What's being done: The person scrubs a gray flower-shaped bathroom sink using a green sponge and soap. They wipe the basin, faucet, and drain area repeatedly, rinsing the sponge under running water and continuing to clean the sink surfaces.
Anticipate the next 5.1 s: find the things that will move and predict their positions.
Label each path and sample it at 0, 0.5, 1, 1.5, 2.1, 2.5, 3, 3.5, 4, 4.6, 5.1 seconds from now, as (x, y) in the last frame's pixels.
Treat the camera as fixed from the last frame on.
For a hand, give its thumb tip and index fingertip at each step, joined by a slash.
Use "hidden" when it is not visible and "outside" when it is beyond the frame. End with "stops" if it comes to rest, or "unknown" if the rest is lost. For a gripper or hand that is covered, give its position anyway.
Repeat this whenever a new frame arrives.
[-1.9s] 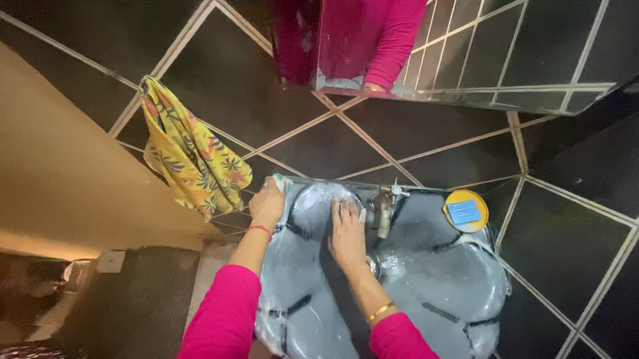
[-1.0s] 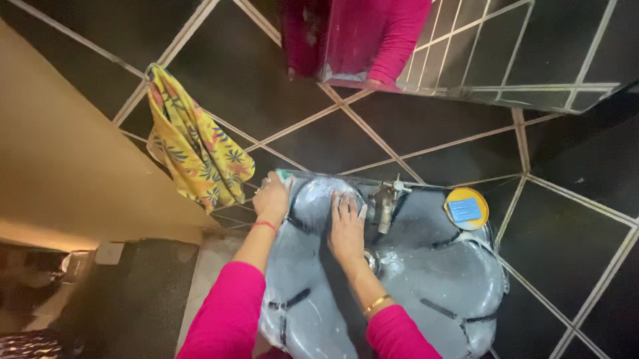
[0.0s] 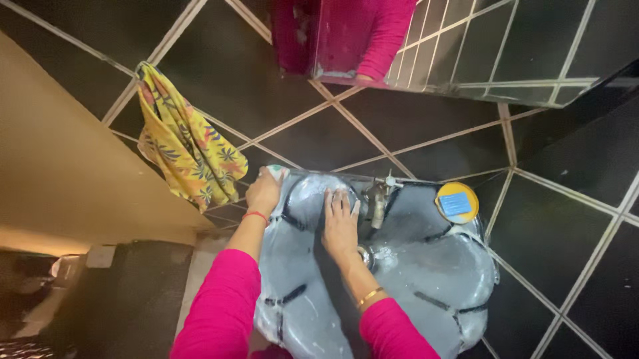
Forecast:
green sponge: (277, 175) (259, 233) (269, 197) (271, 225) (263, 280) (252, 239) (280, 302) (273, 267) (290, 229) (291, 225) (305, 186)
left hand: (283, 171)/(265, 174) (265, 236)/(248, 232) (277, 197)/(260, 198) (271, 225)/(263, 222) (272, 287)/(254, 272) (261, 238)/(253, 239) (290, 307)/(258, 291) (280, 265)/(267, 237) (297, 229)/(304, 208) (291, 227)/(291, 202) (305, 191)/(301, 178)
right hand: (330, 229)/(331, 190) (322, 233)/(330, 189) (323, 233)/(333, 189) (308, 250)/(316, 220) (314, 273)/(319, 248) (319, 284)/(321, 259) (318, 296)/(319, 270) (317, 292)/(317, 267) (318, 277)/(320, 252) (309, 261)/(312, 237) (331, 257)/(333, 234)

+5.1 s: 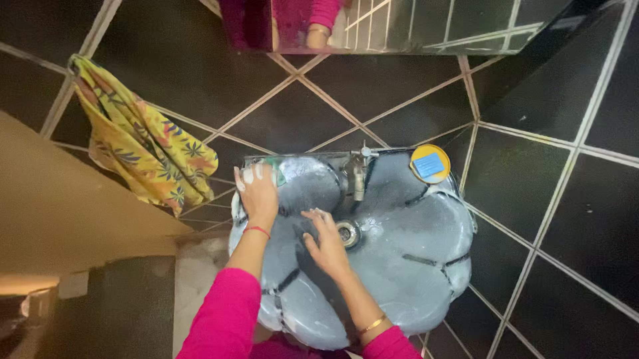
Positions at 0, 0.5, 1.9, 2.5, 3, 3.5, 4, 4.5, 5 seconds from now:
green sponge: (272, 172) (260, 166) (303, 167) (297, 170) (317, 159) (286, 163) (299, 159) (300, 165) (301, 172)
left hand: (273, 177)/(267, 165) (286, 179)/(264, 157) (313, 185)/(309, 163) (306, 190)/(304, 167) (330, 182)/(332, 155) (304, 182)/(297, 160) (315, 177)/(313, 154) (313, 187)/(310, 164) (314, 195)/(311, 170)
right hand: (307, 236)/(305, 213) (319, 232)/(316, 210) (339, 223)/(335, 204) (328, 203)/(324, 173) (336, 206)/(336, 181) (340, 213)/(336, 190) (347, 216)/(343, 194) (360, 211)/(359, 191) (354, 212)/(351, 193)

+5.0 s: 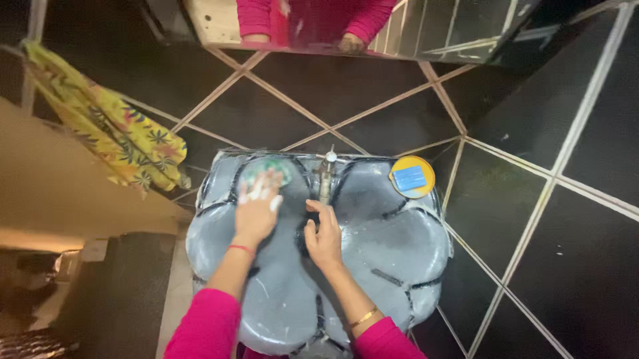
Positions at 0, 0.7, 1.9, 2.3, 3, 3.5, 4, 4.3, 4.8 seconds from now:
green sponge: (268, 175) (219, 177) (232, 217) (236, 220) (232, 197) (230, 211) (235, 226) (272, 216) (281, 222)
left hand: (280, 199)/(279, 173) (236, 208)/(233, 180) (205, 215)/(206, 194) (204, 214)/(210, 195) (204, 209)/(211, 192) (203, 208)/(210, 192) (205, 208)/(212, 193) (208, 208)/(216, 195) (213, 209)/(221, 196)
right hand: (312, 223)/(311, 203) (269, 222)/(266, 201) (242, 219)/(236, 206) (226, 234)/(232, 225) (227, 213)/(229, 206) (226, 225)/(228, 219) (237, 235)/(240, 230) (271, 219)/(274, 215) (280, 227)/(281, 221)

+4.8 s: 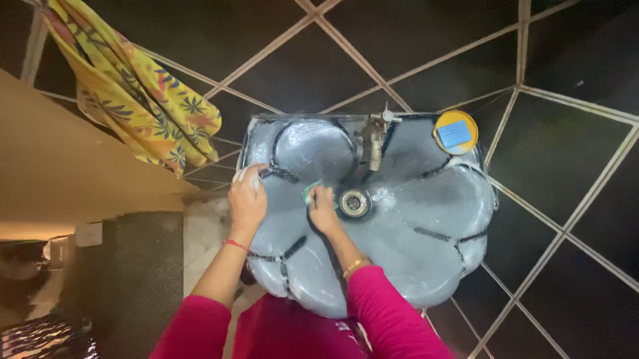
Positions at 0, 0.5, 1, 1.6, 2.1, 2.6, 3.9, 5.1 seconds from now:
green sponge: (313, 193) (312, 199) (281, 214) (282, 232) (288, 239) (308, 252) (473, 126) (449, 133)
left hand: (258, 180)/(265, 166) (259, 181)/(268, 167) (262, 182)/(271, 170) (263, 181)/(272, 170) (262, 181)/(272, 169) (279, 190)/(289, 178) (438, 167)/(434, 139) (441, 172)/(445, 139)
right hand: (312, 198)/(313, 192) (306, 204)/(309, 196) (286, 217)/(285, 208) (286, 234)/(289, 227) (286, 250)/(292, 235) (312, 252)/(306, 245) (460, 143)/(472, 120) (448, 150)/(448, 138)

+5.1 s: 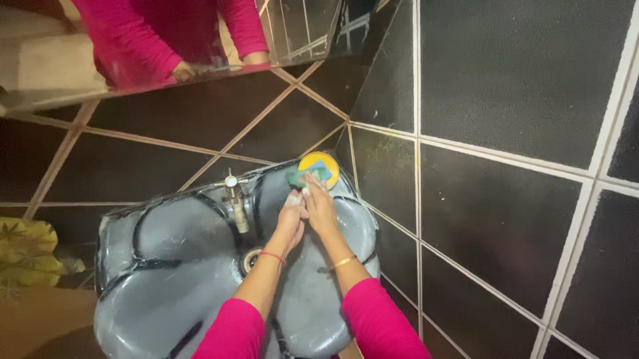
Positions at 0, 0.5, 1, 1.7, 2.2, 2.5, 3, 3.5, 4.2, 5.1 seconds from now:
green sponge: (305, 178) (313, 180) (267, 250) (243, 258) (241, 261) (244, 262) (224, 271) (147, 331) (153, 314) (199, 279)
metal faucet handle: (231, 182) (231, 182) (226, 188) (224, 192) (221, 193) (224, 193) (201, 194) stops
left hand: (306, 217)/(305, 183) (305, 214)/(293, 188) (226, 217)/(223, 197) (226, 211)/(219, 194) (231, 210)/(217, 194) (229, 211)/(223, 193) (157, 273)/(149, 252) (105, 317)/(106, 305) (116, 318)/(114, 304) (119, 319)/(118, 305)
right hand: (308, 194)/(306, 183) (327, 175)/(318, 171) (267, 249)/(268, 237) (246, 255)/(244, 247) (244, 259)/(241, 252) (244, 261)/(241, 254) (222, 277)/(222, 265) (150, 352)/(145, 327) (154, 318)/(152, 307) (198, 275)/(203, 271)

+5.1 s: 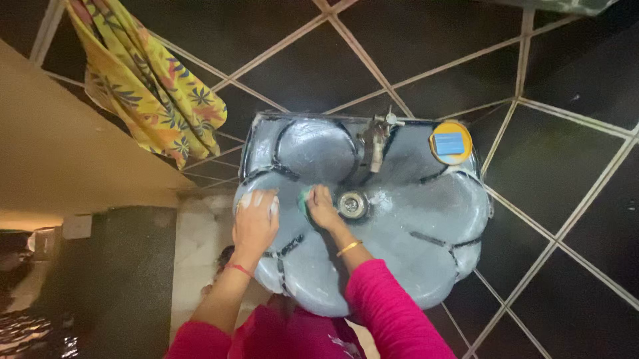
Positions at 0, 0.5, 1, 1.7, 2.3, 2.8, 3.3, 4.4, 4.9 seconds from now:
green sponge: (308, 199) (293, 197) (285, 212) (299, 217) (297, 233) (299, 250) (327, 242) (334, 234) (340, 253)
left hand: (276, 204)/(276, 192) (278, 202)/(277, 192) (279, 204)/(278, 194) (281, 203)/(279, 196) (282, 204)/(278, 200) (287, 212)/(282, 209) (290, 224)/(289, 218) (290, 227)/(287, 222) (292, 229)/(292, 221)
right hand: (309, 195)/(312, 194) (294, 193)/(297, 190) (283, 217)/(287, 213) (299, 212)/(301, 210) (299, 234)/(301, 229) (300, 251)/(301, 246) (322, 244)/(325, 240) (332, 236)/(335, 230) (339, 260)/(340, 253)

